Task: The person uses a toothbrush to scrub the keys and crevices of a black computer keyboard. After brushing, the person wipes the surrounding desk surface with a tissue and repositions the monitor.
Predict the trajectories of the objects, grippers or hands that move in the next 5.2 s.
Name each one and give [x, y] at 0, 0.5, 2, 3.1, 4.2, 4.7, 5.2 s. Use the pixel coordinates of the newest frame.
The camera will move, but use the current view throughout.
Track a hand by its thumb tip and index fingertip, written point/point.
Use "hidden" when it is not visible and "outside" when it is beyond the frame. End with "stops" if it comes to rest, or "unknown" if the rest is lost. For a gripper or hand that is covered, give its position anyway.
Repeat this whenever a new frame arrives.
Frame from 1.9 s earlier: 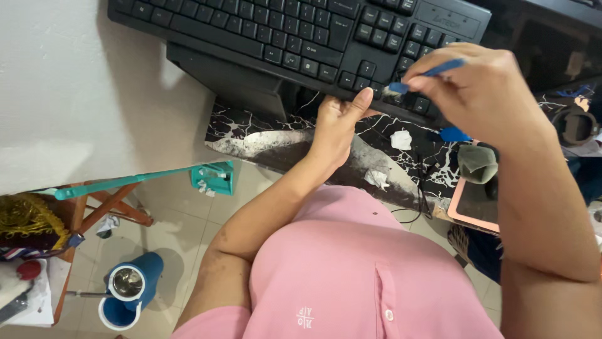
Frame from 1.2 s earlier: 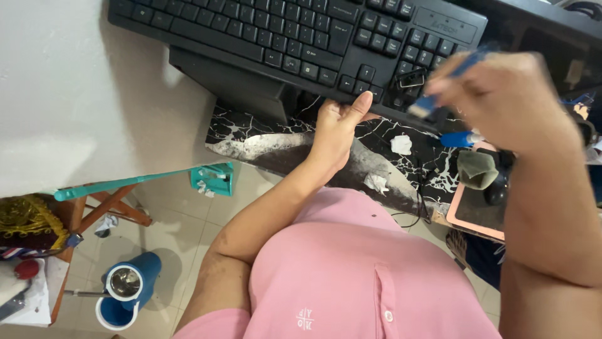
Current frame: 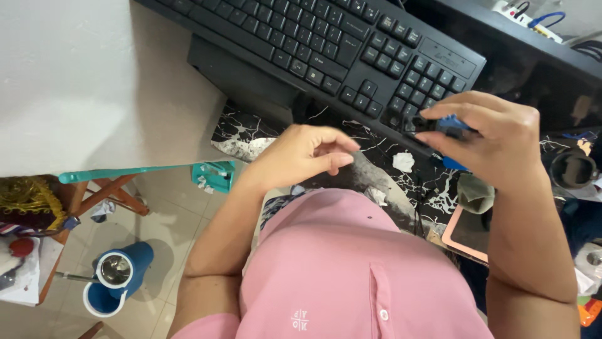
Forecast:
black computer keyboard: [309, 28] [309, 28] [306, 35] [307, 34] [310, 38] [313, 38] [317, 40]
blue toothbrush: [451, 123] [467, 137] [425, 128] [424, 119] [495, 116] [497, 114] [470, 126]
black keycap: [414, 125] [417, 135] [403, 123] [402, 122] [442, 116] [443, 115] [430, 129]
left hand: [349, 162]/[356, 148] [407, 150]/[411, 121] [379, 121]/[381, 124] [380, 123]/[384, 123] [379, 145]/[396, 134] [383, 145]/[398, 134] [384, 145]/[402, 133]
right hand: [422, 134]/[432, 112] [426, 150]/[441, 129] [410, 130]/[408, 116] [405, 129]/[414, 114] [452, 128]/[455, 108] [454, 128]/[458, 106] [433, 137]/[437, 122]

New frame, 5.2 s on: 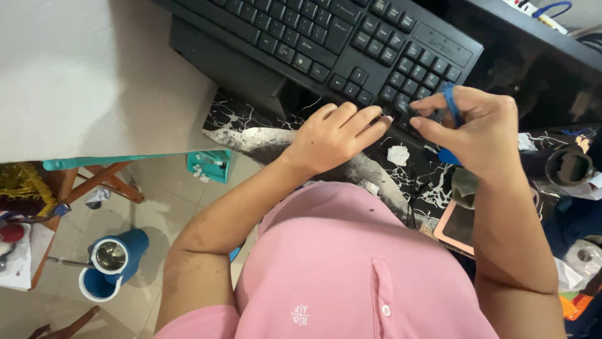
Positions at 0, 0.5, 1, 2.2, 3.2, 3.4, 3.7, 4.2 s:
blue toothbrush: [453, 110] [415, 115] [467, 99] [388, 114] [506, 159] [488, 191] [486, 197] [516, 213]
black keycap: [414, 113] [393, 116] [413, 103] hidden hidden [439, 198] [443, 192] [475, 203]
left hand: [367, 130]/[385, 117] [372, 138]/[371, 122] [379, 150]/[378, 155] [353, 125]/[362, 111] [374, 158]/[380, 155] [392, 160]/[397, 157] [432, 178]/[433, 176] [466, 194]/[472, 190]
right hand: [416, 122]/[421, 106] [395, 119]/[398, 107] [421, 113]/[426, 101] [396, 124]/[406, 118] [474, 167]/[470, 168] [459, 200]/[457, 195] [458, 199]/[459, 196] [488, 210]/[486, 208]

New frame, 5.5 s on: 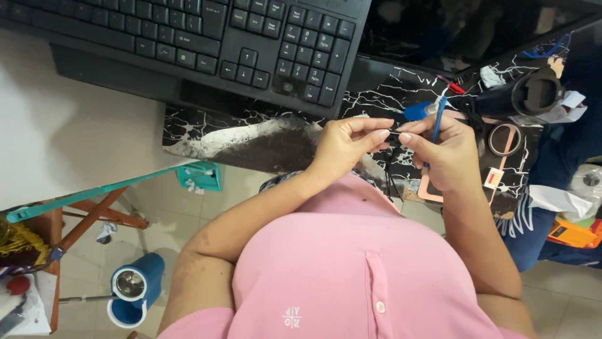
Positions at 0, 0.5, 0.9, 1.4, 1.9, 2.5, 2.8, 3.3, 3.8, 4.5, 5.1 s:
black computer keyboard: [169, 13] [169, 13] [169, 13] [169, 13] [169, 13] [169, 13] [169, 13] [169, 13] [169, 13] outside outside
blue toothbrush: [436, 130] [434, 130] [428, 132] [367, 106] [318, 86] [327, 86] [340, 64] [318, 78] [300, 102] [294, 109] [306, 112]
black keycap: [394, 133] [395, 132] [392, 147] [346, 124] [325, 127] [320, 116] [332, 76] [335, 59] [325, 65] [330, 69] [331, 71]
left hand: [384, 134]/[390, 121] [381, 130]/[388, 119] [380, 143]/[387, 134] [303, 127]/[311, 116] [263, 117]/[281, 113] [271, 100]/[274, 92] [275, 78]/[275, 70] [286, 66]/[285, 59] [294, 110]/[289, 103] [305, 67]/[311, 72] [299, 71]/[304, 70]
right hand: [404, 136]/[409, 132] [405, 140]/[405, 126] [397, 154]/[396, 140] [340, 131]/[341, 121] [314, 119]/[311, 119] [304, 116]/[309, 111] [306, 82]/[311, 75] [309, 66]/[311, 57] [301, 71]/[301, 63] [304, 72]/[313, 78] [310, 93]/[298, 71]

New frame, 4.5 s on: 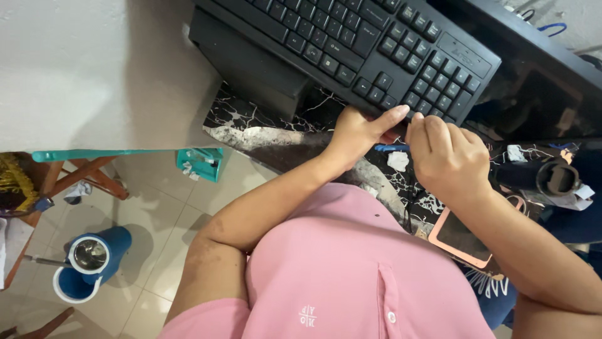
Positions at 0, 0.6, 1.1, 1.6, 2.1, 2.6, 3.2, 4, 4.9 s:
black computer keyboard: [325, 19] [320, 15] [316, 15] [317, 13] [322, 18] [334, 14] [346, 9] [359, 8] [363, 6]
blue toothbrush: [393, 148] [400, 153] [387, 151] [417, 160] [484, 158] [498, 142] [560, 61] outside [515, 34]
left hand: [402, 111]/[399, 116] [396, 113]/[395, 112] [393, 106]/[389, 109] [396, 104]/[390, 108] [396, 117]/[392, 115] [404, 120]/[399, 123] [408, 113]/[402, 118] [417, 127]/[409, 120] [415, 128]/[407, 122]
right hand: [416, 120]/[423, 128] [408, 137]/[409, 117] [399, 132]/[406, 112] [405, 141]/[422, 120] [454, 139]/[459, 131] [503, 129]/[481, 137] [590, 49]/[557, 57] outside [502, 23]/[514, 44]

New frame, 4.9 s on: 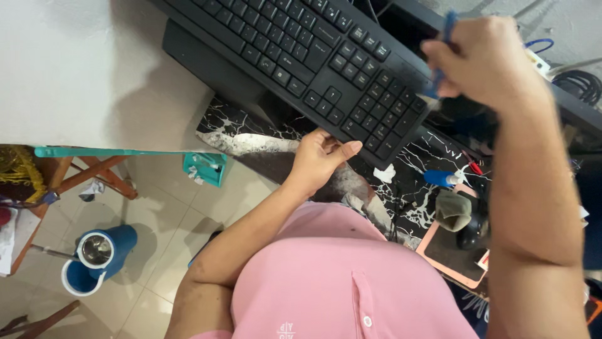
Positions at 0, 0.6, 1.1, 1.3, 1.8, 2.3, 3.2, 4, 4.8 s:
black computer keyboard: [280, 33] [275, 27] [269, 28] [267, 28] [262, 31] [257, 29] [263, 33] [263, 30] [268, 30]
blue toothbrush: [442, 57] [421, 37] [402, 54] [395, 43] [431, 76] [404, 117] [358, 118] [393, 134] [398, 166]
left hand: [357, 145]/[353, 139] [354, 140]/[351, 135] [349, 139]/[347, 133] [347, 139]/[346, 133] [320, 125]/[325, 128] [294, 110]/[303, 109] [298, 112]/[306, 112] [298, 112]/[306, 113] [344, 127]/[346, 121]
right hand: [429, 46]/[443, 65] [427, 10]/[423, 23] [385, 44]/[406, 64] [389, 22]/[394, 49] [427, 68]/[421, 76] [397, 106]/[388, 115] [347, 119]/[350, 124] [381, 134]/[391, 138] [392, 155]/[388, 148]

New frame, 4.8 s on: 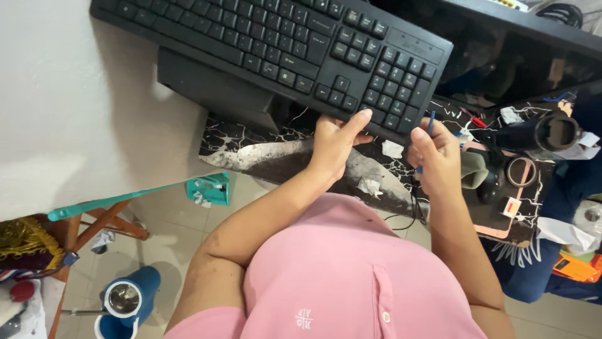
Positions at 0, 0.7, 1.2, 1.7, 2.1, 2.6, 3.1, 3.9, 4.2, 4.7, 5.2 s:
blue toothbrush: [426, 141] [423, 127] [419, 126] [416, 129] [418, 127] [419, 127] [424, 108] [427, 120] [456, 131] [466, 135] [457, 130]
left hand: [367, 113]/[366, 107] [361, 111]/[363, 112] [341, 105]/[344, 106] [343, 105]/[339, 101] [345, 107]/[341, 103] [346, 107]/[345, 105] [372, 122]/[371, 117] [364, 115]/[365, 111] [337, 142]/[337, 133] [354, 95]/[324, 46] [339, 144]/[345, 139]
right hand: [419, 132]/[412, 126] [402, 122]/[401, 122] [407, 114]/[405, 119] [412, 116]/[408, 124] [407, 117]/[404, 123] [407, 119]/[404, 122] [412, 95]/[403, 92] [414, 105]/[409, 96] [441, 112]/[442, 96] [446, 118]/[443, 108] [449, 108]/[439, 105]

